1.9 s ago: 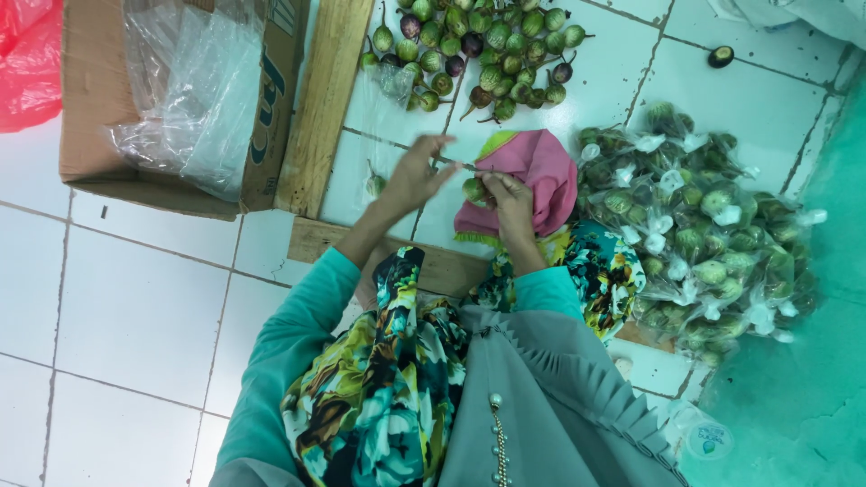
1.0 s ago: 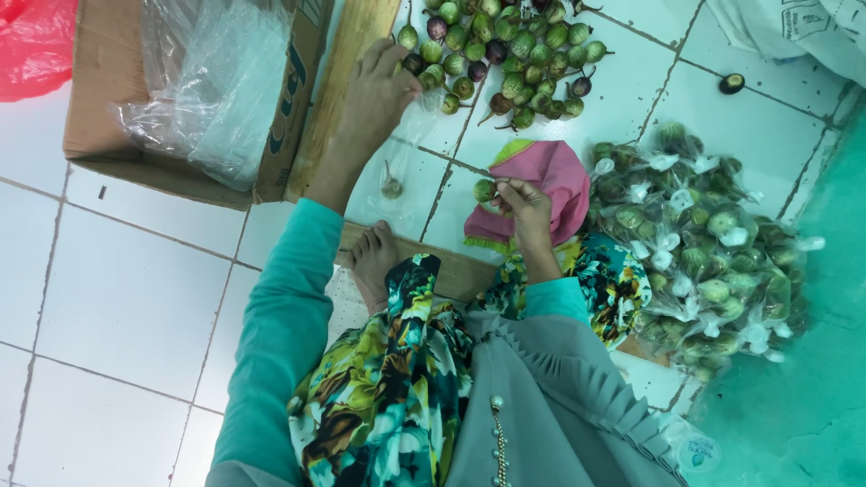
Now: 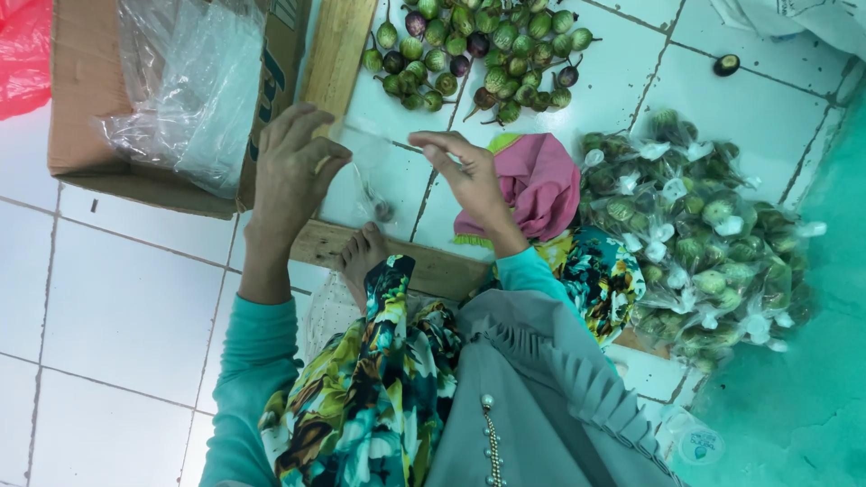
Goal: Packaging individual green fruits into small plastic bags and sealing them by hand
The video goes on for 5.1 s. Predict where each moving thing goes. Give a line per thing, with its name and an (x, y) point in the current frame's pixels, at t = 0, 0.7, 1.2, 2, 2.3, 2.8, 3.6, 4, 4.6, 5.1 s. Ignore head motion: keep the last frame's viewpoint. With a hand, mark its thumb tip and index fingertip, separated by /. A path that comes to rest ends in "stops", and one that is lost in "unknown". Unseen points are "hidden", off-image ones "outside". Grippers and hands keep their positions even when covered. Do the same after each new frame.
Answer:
pink cloth with lime edge: (532, 183) (508, 171) (487, 189) (481, 229) (524, 239) (511, 244) (529, 223) (476, 230) stops
small clear plastic bag with green fruit: (365, 183) (372, 128) (372, 128) (372, 128) (372, 128) (372, 128) (372, 128) (372, 128) (393, 167) (435, 180)
round green fruit: (371, 207) (368, 159) (368, 159) (368, 159) (368, 159) (368, 159) (368, 159) (368, 159) (393, 171) hidden
round green fruit: hidden hidden hidden (465, 207) (501, 205) (482, 204) (454, 197) (473, 204) (480, 192) (454, 172)
left hand: (349, 155)/(343, 154) (485, 99)/(496, 89) (499, 109)/(509, 103) (489, 215)/(485, 147) (507, 225)/(501, 167) (487, 205)/(478, 201) (450, 183)/(461, 201) (427, 148)/(426, 151) (428, 139)/(423, 137) (446, 198)/(442, 193)
right hand: (424, 150)/(409, 137) (498, 183)/(504, 166) (486, 198)/(475, 192) (475, 199)/(478, 182) (533, 178)/(522, 180) (505, 188)/(501, 175) (506, 198)/(524, 173) (482, 197)/(482, 219) (495, 189)/(497, 182) (453, 166)/(461, 165)

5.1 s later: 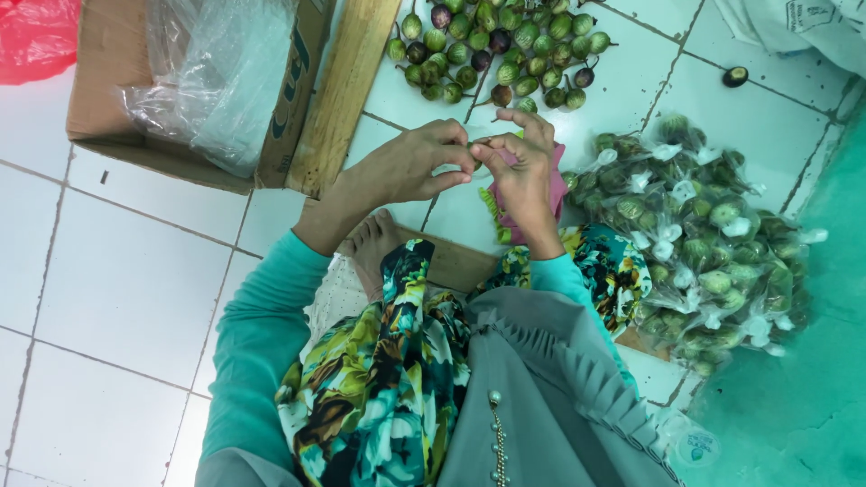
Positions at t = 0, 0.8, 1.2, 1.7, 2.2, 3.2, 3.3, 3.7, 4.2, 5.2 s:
small clear plastic bag with green fruit: (453, 165) (466, 173) (469, 162) (474, 169) (480, 167) (483, 203) (483, 210) (491, 216) (493, 233) (477, 233)
left hand: (467, 177)/(464, 172) (461, 155)/(470, 150) (466, 217)/(469, 155) (478, 201)/(477, 179) (473, 203)/(475, 182) (486, 244)/(470, 247) (484, 247)/(471, 254) (487, 247)/(479, 262) (489, 245)/(458, 270) (488, 244)/(459, 267)
right hand: (475, 147)/(482, 148) (480, 183)/(484, 180) (469, 176)/(477, 176) (462, 176)/(471, 178) (483, 166)/(489, 170) (503, 197)/(522, 194) (503, 209)/(519, 203) (526, 205)/(536, 194) (534, 187)/(536, 172) (513, 210)/(515, 208)

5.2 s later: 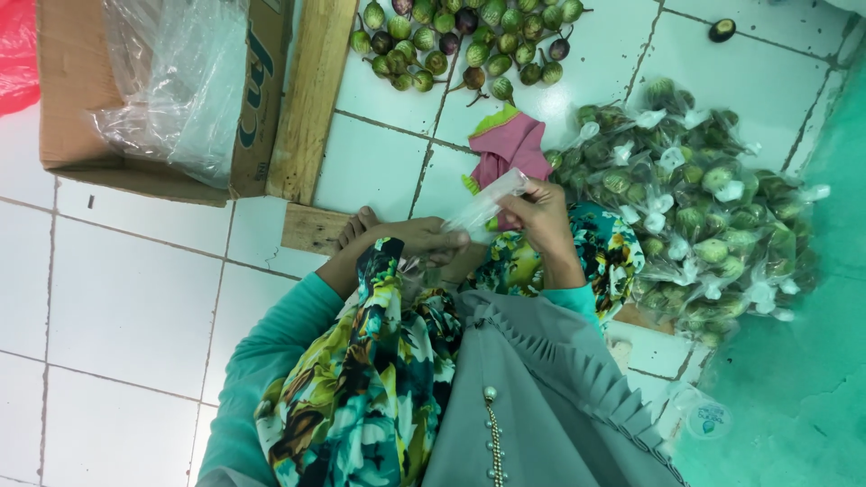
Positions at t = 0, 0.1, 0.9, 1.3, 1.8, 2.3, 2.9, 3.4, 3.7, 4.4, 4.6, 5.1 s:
small clear plastic bag with green fruit: (463, 223) (463, 221) (461, 208) (466, 213) (467, 207) (455, 220) (443, 227) (433, 196) (437, 214) (453, 208) (453, 206) (452, 199)
left hand: (471, 236)/(443, 262) (470, 233)/(450, 261) (463, 204)/(467, 233) (465, 212)/(461, 235) (466, 210)/(460, 226) (463, 204)/(461, 237) (458, 213)/(440, 242) (442, 186)/(442, 210) (456, 192)/(446, 220) (466, 200)/(472, 168) (459, 183)/(468, 174) (459, 194)/(448, 189)
right hand: (497, 197)/(499, 195) (501, 188)/(501, 187) (523, 171)/(504, 165) (495, 173)/(498, 178) (483, 183)/(483, 183) (473, 200)/(469, 195) (455, 219)/(435, 195) (520, 187)/(513, 203) (456, 210)/(445, 188) (464, 185)/(467, 179) (471, 183)/(465, 193) (460, 192)/(452, 185)

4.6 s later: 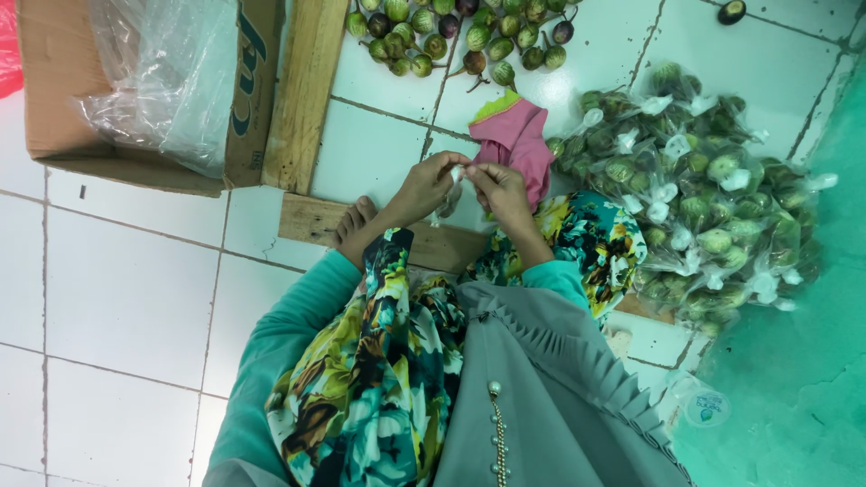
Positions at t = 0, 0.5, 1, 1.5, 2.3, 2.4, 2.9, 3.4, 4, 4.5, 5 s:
pink cloth with lime edge: (516, 142) (516, 142) (516, 142) (516, 142) (516, 142) (516, 142) (516, 142) (516, 142) (509, 151) (503, 190) (503, 190)
small clear plastic bag with green fruit: (453, 192) (452, 186) (456, 188) (450, 189) (474, 176) (487, 173) (711, 170) (637, 176) hidden hidden hidden
left hand: (459, 169)/(468, 160) (460, 180)/(448, 176) (454, 174)/(455, 179) (451, 173)/(451, 177) (477, 179)/(481, 167) (488, 174)/(494, 167) (647, 201)/(715, 188) (593, 207)/(619, 191) (487, 178)/(494, 165) (413, 125)/(415, 118) (247, 68)/(224, 50)
right hand: (472, 169)/(466, 179) (460, 178)/(453, 171) (460, 179)/(461, 167) (462, 181)/(463, 144) (482, 173)/(482, 162) (496, 168)/(495, 157) (715, 193)/(719, 172) (657, 210)/(643, 192) (510, 174)/(502, 168) (450, 139)/(440, 128) (231, 29)/(215, 34)

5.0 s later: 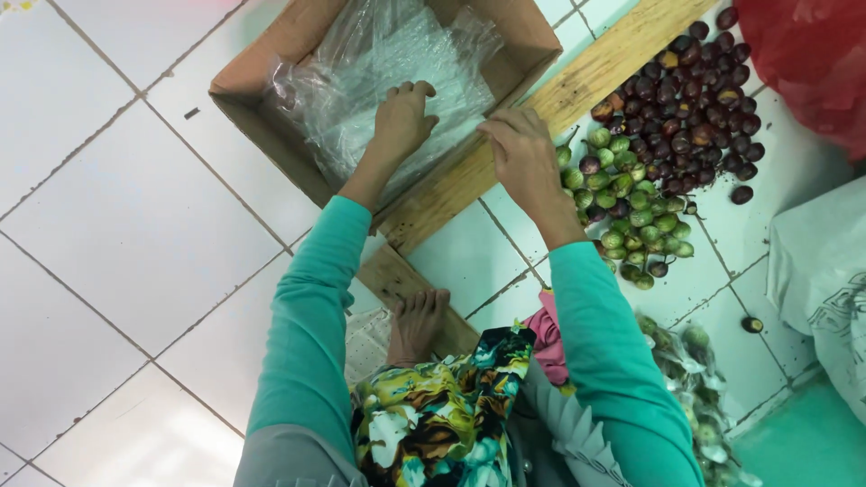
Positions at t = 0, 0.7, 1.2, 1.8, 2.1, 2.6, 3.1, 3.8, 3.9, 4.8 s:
pink cloth with lime edge: (548, 338) (548, 338) (548, 338) (561, 319) (557, 321) (549, 325) (610, 356) (596, 345) (585, 342) (605, 347)
small clear plastic bag: (426, 122) (452, 113) (568, 252) (543, 316) (581, 343) stops
round green fruit: hidden hidden hidden hidden hidden hidden (544, 269) (537, 289) (529, 290) (499, 281)
left hand: (435, 120)/(428, 95) (443, 126)/(437, 127) (520, 232)/(518, 227) (509, 238)/(514, 223) (601, 184)/(609, 169) (596, 178)/(604, 153) (592, 305)/(575, 287) (577, 348)/(586, 323) (560, 345)/(565, 312) (543, 304)/(539, 292)
right hand: (492, 132)/(479, 127) (468, 118)/(466, 116) (574, 218)/(562, 218) (550, 331)/(571, 308) (561, 326)/(567, 302) (570, 331)/(568, 304) (634, 363)/(655, 347) (600, 348)/(615, 333) (584, 335)/(602, 327) (603, 334)/(623, 332)

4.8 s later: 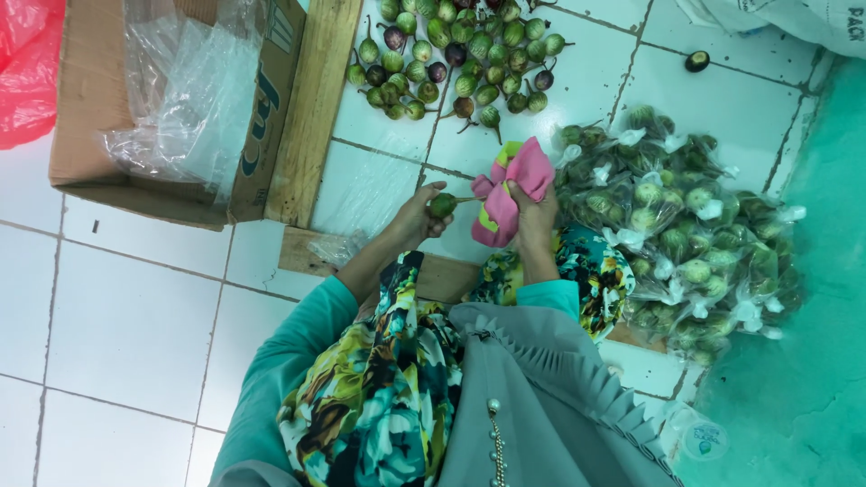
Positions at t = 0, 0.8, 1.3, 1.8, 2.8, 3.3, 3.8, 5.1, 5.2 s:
pink cloth with lime edge: (513, 189) (504, 181) (504, 181) (504, 181) (497, 183) (487, 188) (482, 188) (496, 205) (483, 200)
small clear plastic bag: (365, 196) (365, 196) (385, 183) (427, 213) (333, 163) (358, 156) (378, 150) stops
round green fruit: (441, 206) (455, 198) (477, 183) (448, 190) (344, 188) (347, 179) (351, 169) stops
round green fruit: hidden hidden hidden hidden hidden hidden (403, 40) (477, 194) (463, 209)
left hand: (438, 191)/(443, 186) (390, 169)/(379, 156) (395, 175)/(392, 174) (430, 193)/(429, 191) (307, 166)/(307, 166) (431, 43)/(420, 36) (442, 34)/(406, 37) (471, 192)/(474, 195) (467, 188)/(478, 195)
right hand: (505, 180)/(529, 166) (476, 189)/(475, 182) (502, 178)/(501, 171) (461, 185)/(462, 175) (485, 210)/(485, 185) (478, 201)/(480, 182) (474, 203)/(477, 185) (512, 189)/(514, 176) (455, 229)/(477, 180)

